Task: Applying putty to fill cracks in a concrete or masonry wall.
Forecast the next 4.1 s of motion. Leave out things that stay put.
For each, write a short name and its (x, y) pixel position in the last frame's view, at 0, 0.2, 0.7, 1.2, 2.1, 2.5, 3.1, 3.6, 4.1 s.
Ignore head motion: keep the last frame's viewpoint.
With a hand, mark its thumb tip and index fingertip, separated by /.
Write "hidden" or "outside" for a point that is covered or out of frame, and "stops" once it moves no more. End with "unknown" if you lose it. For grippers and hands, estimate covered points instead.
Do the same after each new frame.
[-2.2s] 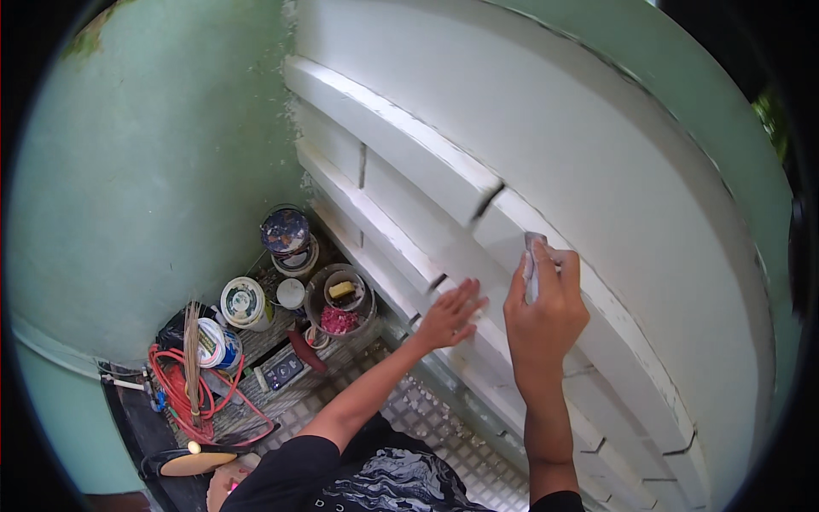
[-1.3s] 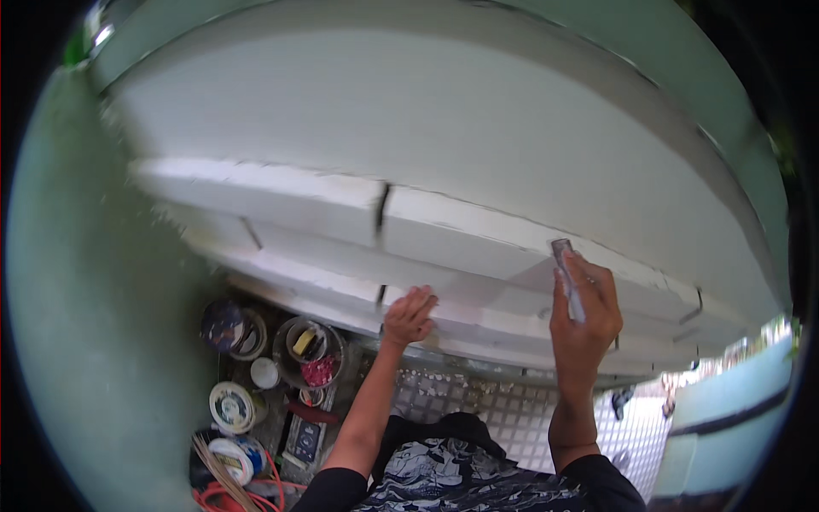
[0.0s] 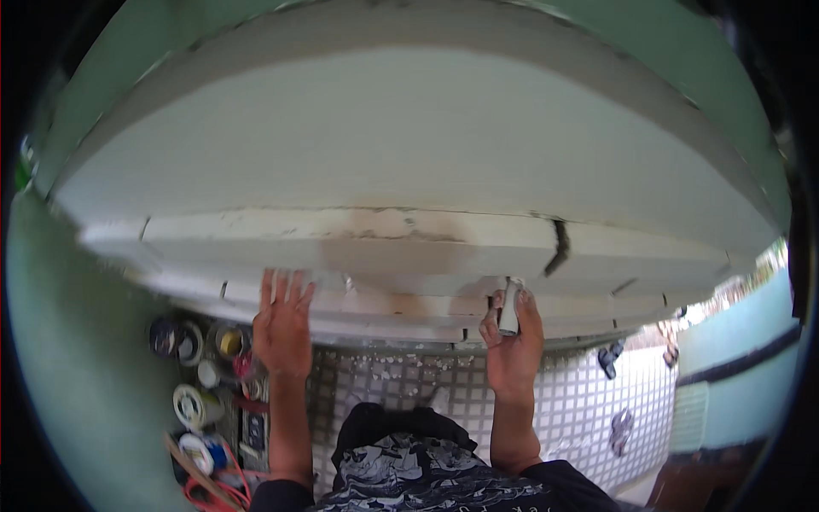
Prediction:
folded grey-white sandpaper: (509, 307) (498, 304) (399, 308) (253, 289) (190, 275) (240, 285) (321, 294) (515, 304) (587, 330)
left hand: (260, 307)/(269, 265) (265, 314)/(278, 267) (196, 299)/(224, 262) (184, 321)/(189, 294) (226, 356)/(233, 343) (225, 369)/(232, 357) (245, 344)/(250, 333) (284, 335)/(291, 325) (320, 335)/(321, 324)
right hand: (531, 295)/(517, 288) (509, 291)/(499, 287) (396, 290)/(400, 288) (247, 273)/(254, 270) (185, 266)/(195, 257) (234, 269)/(244, 264) (318, 282)/(327, 275) (513, 293)/(517, 284) (585, 325)/(590, 308)

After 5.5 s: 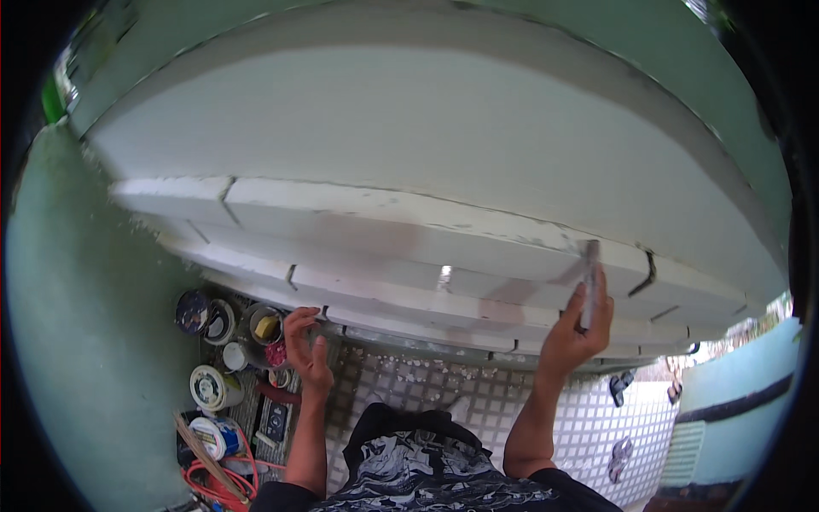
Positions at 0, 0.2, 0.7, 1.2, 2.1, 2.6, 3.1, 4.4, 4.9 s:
folded grey-white sandpaper: (590, 282) (482, 278) (251, 284) (370, 299) (472, 319) (527, 328) (553, 327) (481, 319) (368, 301)
left hand: (323, 338)/(312, 320) (318, 359)/(310, 343) (301, 385)/(296, 370) (304, 376)/(301, 361) (342, 321)/(341, 302) (364, 315)/(357, 288) (356, 307)/(347, 284) (251, 255)/(228, 260) (253, 258)/(228, 248)
right hand: (568, 286)/(589, 262) (479, 290)/(497, 253) (259, 284)/(249, 257) (374, 311)/(370, 289) (474, 332)/(480, 315) (521, 335)/(531, 326) (535, 335)/(545, 321) (473, 323)/(483, 313) (361, 307)/(367, 292)

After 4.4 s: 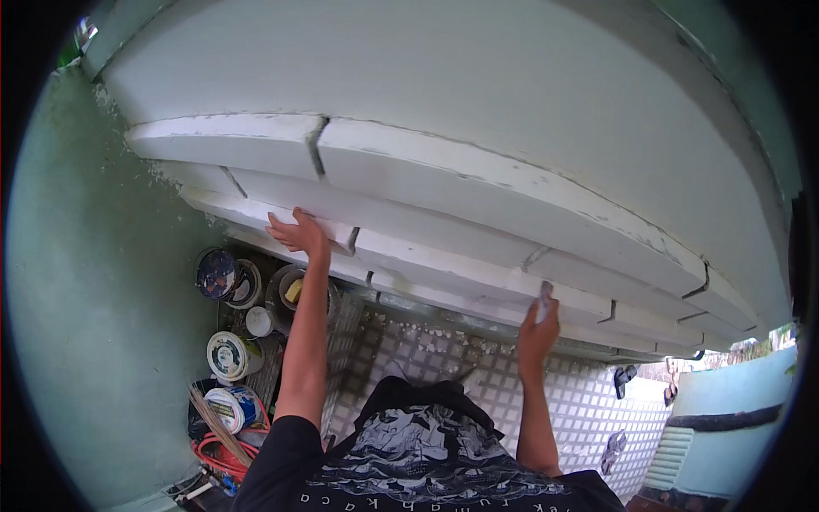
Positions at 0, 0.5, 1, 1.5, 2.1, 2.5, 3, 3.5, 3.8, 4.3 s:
folded grey-white sandpaper: (544, 300) (436, 272) (421, 272) (397, 260) (384, 246) (431, 269) (411, 258) (593, 313) (605, 316) (599, 316)
left hand: (296, 213)/(268, 217) (300, 217)/(270, 205) (300, 216)/(269, 208) (300, 214)/(270, 209) (293, 213)/(264, 208) (291, 213)/(266, 204) (287, 213)/(266, 201) (281, 212)/(262, 199) (278, 212)/(260, 200) (274, 210)/(255, 199)
right hand: (537, 303)/(546, 294) (427, 278)/(436, 262) (411, 278)/(418, 263) (393, 271)/(398, 254) (376, 266)/(377, 245) (419, 285)/(433, 255) (406, 273)/(412, 250) (587, 314)/(597, 303) (605, 321)/(614, 314) (586, 327)/(604, 317)

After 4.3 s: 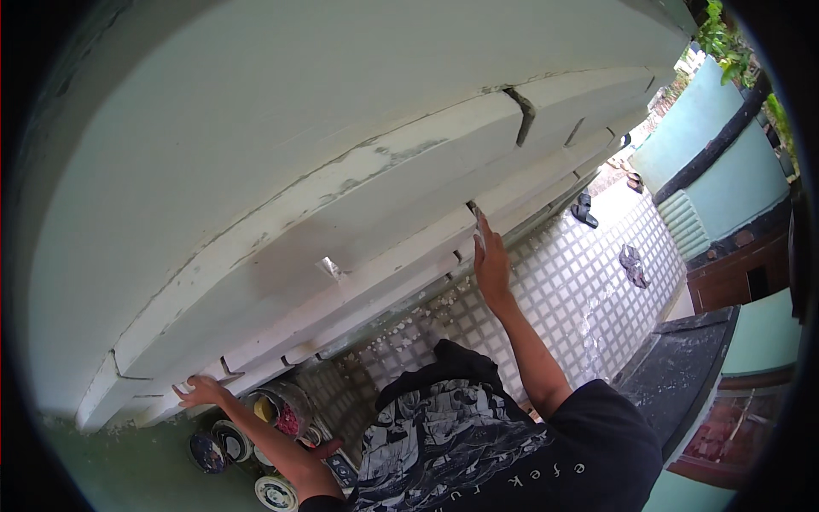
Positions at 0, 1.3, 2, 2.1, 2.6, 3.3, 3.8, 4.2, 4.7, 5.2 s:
folded grey-white sandpaper: (477, 221) (493, 239) (469, 224) (466, 231) (467, 233) (469, 242) (413, 272) (364, 298) (256, 351) (260, 349)
right hand: (475, 241)/(483, 218) (494, 244)/(496, 234) (479, 247)/(466, 222) (471, 250)/(461, 226) (463, 240)/(463, 225) (459, 251)/(461, 234) (417, 281)/(413, 265) (360, 312)/(358, 293) (264, 368)/(254, 352) (273, 365)/(261, 351)

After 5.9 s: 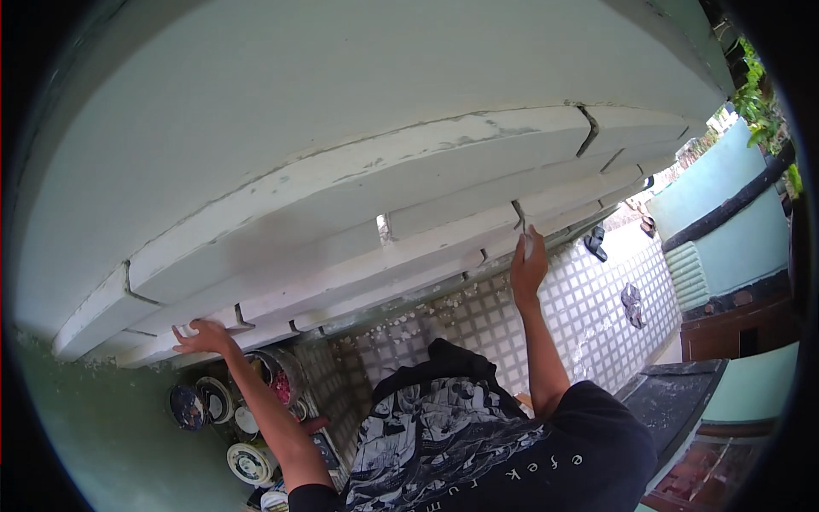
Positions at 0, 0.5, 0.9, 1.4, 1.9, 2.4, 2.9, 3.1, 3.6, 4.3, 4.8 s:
folded grey-white sandpaper: (527, 242) (470, 257) (484, 250) (495, 246) (488, 249) (502, 243) (488, 244) (496, 243) (496, 241) (411, 273) (283, 308)
right hand: (511, 241)/(521, 227) (465, 260)/(479, 246) (471, 256)/(480, 249) (481, 254)/(490, 248) (488, 252)/(497, 247) (500, 247)/(507, 244) (475, 250)/(491, 245) (481, 248)/(497, 243) (485, 246)/(493, 244) (398, 277)/(409, 286) (277, 320)/(293, 320)

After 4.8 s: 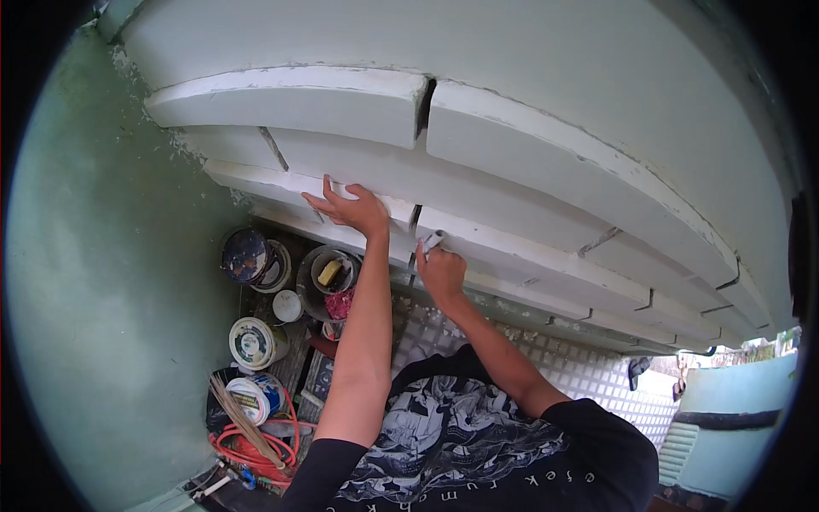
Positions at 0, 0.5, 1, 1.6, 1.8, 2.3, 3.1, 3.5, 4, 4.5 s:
folded grey-white sandpaper: (431, 242) (453, 253) (477, 258) (416, 241) (450, 251) (424, 238) (551, 289) (572, 298) (564, 298) (592, 315)
left hand: (347, 187)/(323, 179) (347, 188)/(324, 179) (342, 188)/(320, 178) (342, 190)/(320, 181) (340, 190)/(319, 181) (341, 190)/(320, 180) (338, 185)/(316, 175) (333, 186)/(312, 177) (326, 184)/(304, 176) (319, 183)/(299, 176)
right hand: (419, 248)/(430, 257) (438, 254)/(447, 268) (462, 261)/(465, 274) (418, 259)/(419, 267) (442, 265)/(443, 273) (423, 256)/(425, 263) (540, 287)/(537, 305) (567, 298)/(566, 311) (557, 302)/(555, 316) (580, 317)/(581, 327)

